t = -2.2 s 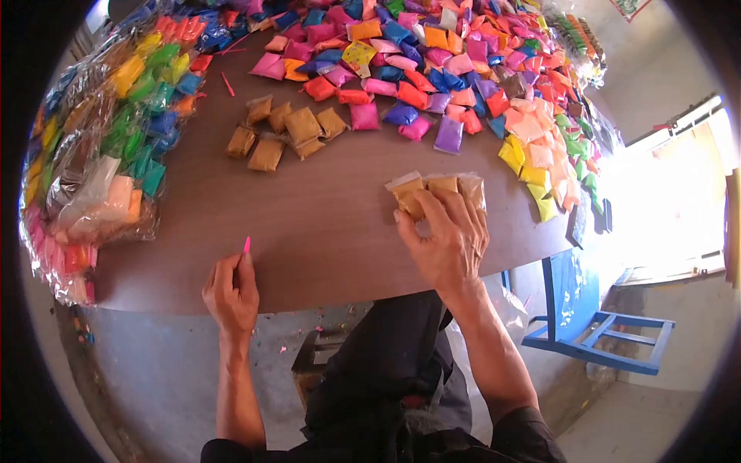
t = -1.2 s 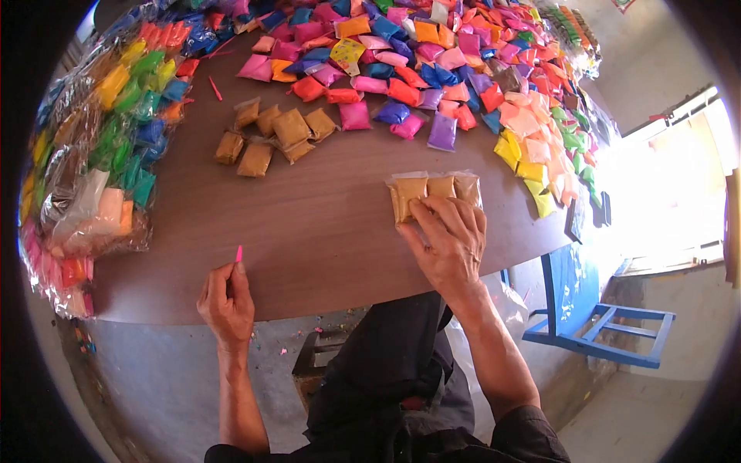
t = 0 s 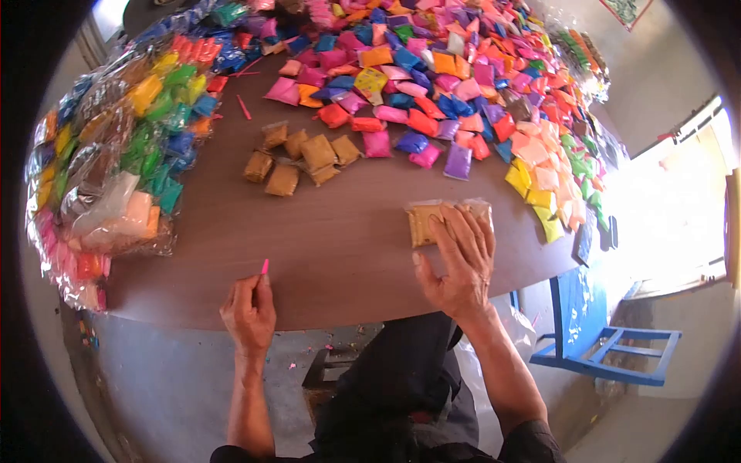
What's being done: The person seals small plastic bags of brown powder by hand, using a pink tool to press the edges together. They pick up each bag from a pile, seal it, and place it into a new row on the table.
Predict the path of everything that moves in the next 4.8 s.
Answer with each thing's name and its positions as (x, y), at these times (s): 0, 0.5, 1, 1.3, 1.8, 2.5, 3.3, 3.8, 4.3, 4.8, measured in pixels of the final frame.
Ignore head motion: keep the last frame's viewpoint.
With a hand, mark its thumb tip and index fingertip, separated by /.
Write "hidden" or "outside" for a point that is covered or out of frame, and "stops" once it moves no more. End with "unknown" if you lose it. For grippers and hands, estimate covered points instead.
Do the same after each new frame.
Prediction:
pink sealing tool: (265, 267) (266, 268) (264, 269) (265, 268) (264, 267) (265, 265) (340, 282) (338, 277) (350, 278) (355, 277)
small bag of brown powder: (318, 152) (312, 149) (318, 161) (327, 273) (343, 295) (348, 293) (351, 292) (354, 295) (349, 304) (353, 307)
left hand: (262, 278)/(258, 279) (263, 278)/(259, 280) (263, 279)/(258, 283) (263, 277)/(258, 283) (264, 276)/(259, 279) (263, 275)/(260, 277) (332, 284)/(327, 282) (328, 278)/(324, 277) (342, 277)/(336, 276) (350, 275)/(341, 276)
right hand: (420, 254)/(432, 218) (322, 184)/(320, 156) (329, 172)/(329, 167) (335, 246)/(337, 245) (351, 270)/(347, 263) (345, 322)/(351, 293) (350, 314)/(351, 296) (354, 313)/(352, 297) (356, 317)/(349, 300) (362, 317)/(352, 301)

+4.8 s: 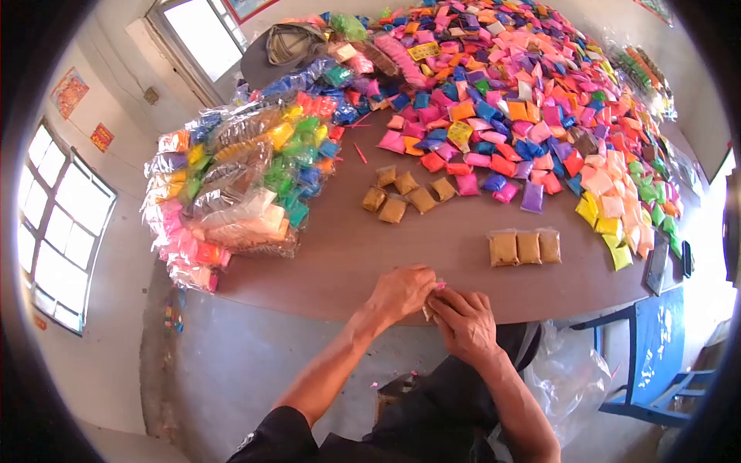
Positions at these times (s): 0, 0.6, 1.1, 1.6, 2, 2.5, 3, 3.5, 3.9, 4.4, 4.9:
pink sealing tool: (440, 286) (421, 283) (411, 283) (417, 282) (418, 282) (416, 300) (411, 303) (408, 309) (397, 319) (402, 314) (402, 314)
small bag of brown powder: (433, 306) (432, 300) (432, 300) (434, 302) (434, 301) (432, 300) (427, 301) (425, 301) (421, 315) stops
left hand: (436, 284)/(429, 285) (416, 283)/(410, 284) (406, 284)/(399, 286) (411, 284)/(404, 285) (414, 283)/(407, 285) (410, 304)/(404, 305) (405, 306)/(399, 310) (403, 313)/(397, 316) (393, 322)/(388, 324) (398, 320)/(394, 322) (399, 320)/(394, 323)
right hand: (440, 318)/(434, 301) (439, 319)/(434, 301) (429, 322)/(432, 304) (430, 322)/(433, 305) (429, 319)/(434, 306) (431, 314)/(432, 302) (430, 312)/(432, 303) (430, 313)/(432, 301) (423, 337)/(429, 316) (424, 334)/(429, 315) (424, 327)/(430, 312)

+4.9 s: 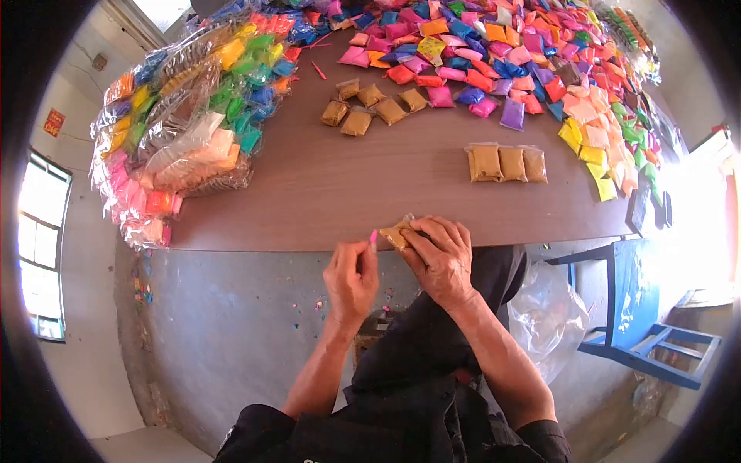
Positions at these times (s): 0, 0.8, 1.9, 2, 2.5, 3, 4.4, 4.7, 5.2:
pink sealing tool: (374, 237) (385, 237) (373, 227) (377, 230) (386, 232) (350, 229) (409, 214) (413, 210) (402, 213)
small bag of brown powder: (398, 235) (401, 232) (399, 230) (398, 228) (402, 229) (400, 226) (417, 206) stops
left hand: (371, 244)/(366, 248) (384, 245)/(379, 246) (371, 236)/(365, 239) (374, 240)/(369, 243) (383, 237)/(377, 241) (345, 236)/(342, 241) (403, 219)/(399, 219) (405, 208)/(399, 208) (395, 215)/(389, 214)
right hand: (401, 251)/(407, 233) (404, 247)/(409, 233) (405, 238)/(410, 228) (406, 239)/(411, 229) (407, 239)/(411, 227) (413, 227)/(416, 220) (424, 233)/(421, 218) stops

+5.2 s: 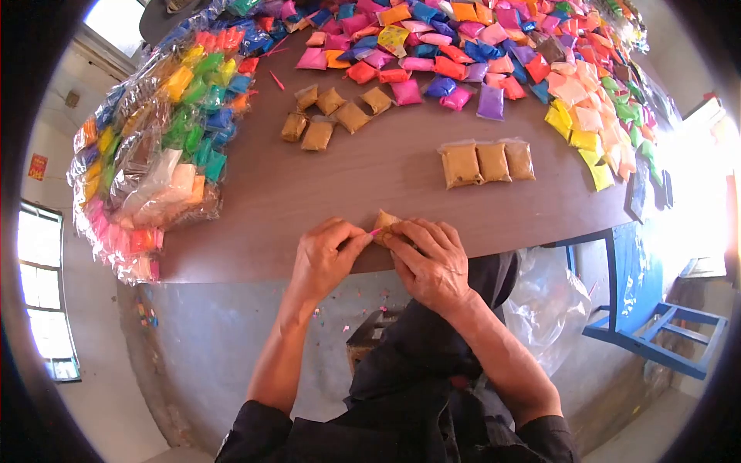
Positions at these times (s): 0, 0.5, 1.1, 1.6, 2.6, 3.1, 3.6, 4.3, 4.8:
pink sealing tool: (373, 233) (380, 207) (383, 205) (386, 208) (363, 219) (353, 224) (318, 230) (282, 225) (279, 224)
small bag of brown powder: (387, 228) (386, 229) (388, 231) (391, 231) (401, 233) (393, 234) (391, 233) (400, 251) (411, 178)
left hand: (365, 237)/(359, 236) (372, 210)/(365, 211) (375, 208)/(368, 212) (381, 210)/(370, 214) (385, 224)/(377, 229) (351, 228)/(342, 234) (313, 236)/(308, 240) (279, 231)/(276, 236) (276, 231)/(273, 235)
right hand: (398, 252)/(391, 239) (399, 252)/(392, 241) (400, 254)/(392, 239) (402, 252)/(400, 244) (402, 252)/(404, 251) (399, 253)/(402, 250) (400, 253)/(401, 249) (428, 257)/(414, 246) (422, 159)/(406, 159)

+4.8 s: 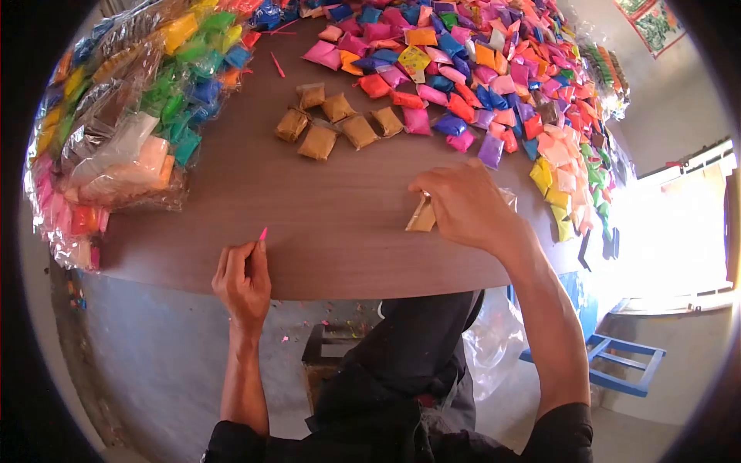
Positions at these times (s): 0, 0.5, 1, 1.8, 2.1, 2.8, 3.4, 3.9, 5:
small bag of brown powder: (423, 214) (427, 203) (440, 197) (460, 189) hidden hidden hidden hidden (462, 194)
small bag of brown powder: (387, 122) (387, 122) (387, 122) (387, 122) (387, 122) (394, 162) (395, 183) (395, 168) (380, 267)
right hand: (438, 199)/(420, 194) (441, 187)/(427, 180) (404, 220)/(400, 204) (448, 212)/(445, 195) (426, 189)/(422, 171) (413, 168)/(407, 150) (418, 175)/(417, 168) (416, 148)/(412, 140) (410, 265)/(403, 253)

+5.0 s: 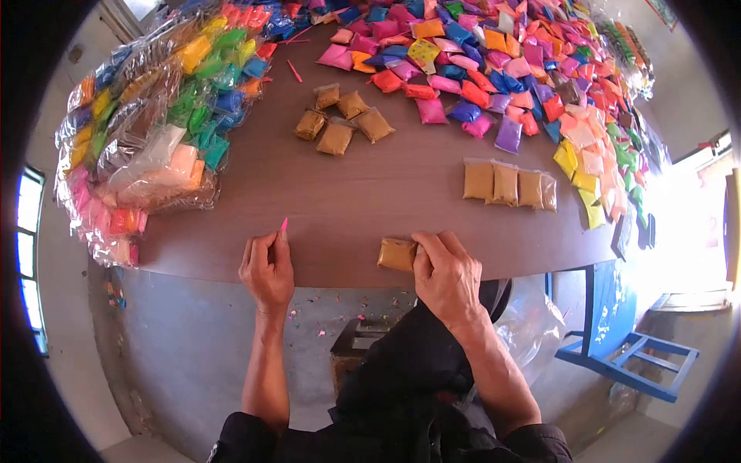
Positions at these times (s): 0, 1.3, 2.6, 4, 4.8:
pink sealing tool: (284, 226) (379, 231) (383, 230) (392, 239) (397, 244)
left hand: (280, 234)/(277, 237) (377, 243)/(373, 244) (376, 235)/(372, 237) (381, 239)/(374, 242) (388, 247)/(382, 249)
right hand: (425, 252)/(418, 241) (403, 269)/(402, 260) (403, 271)/(403, 260) (402, 276)/(402, 265) (404, 276)/(402, 271)

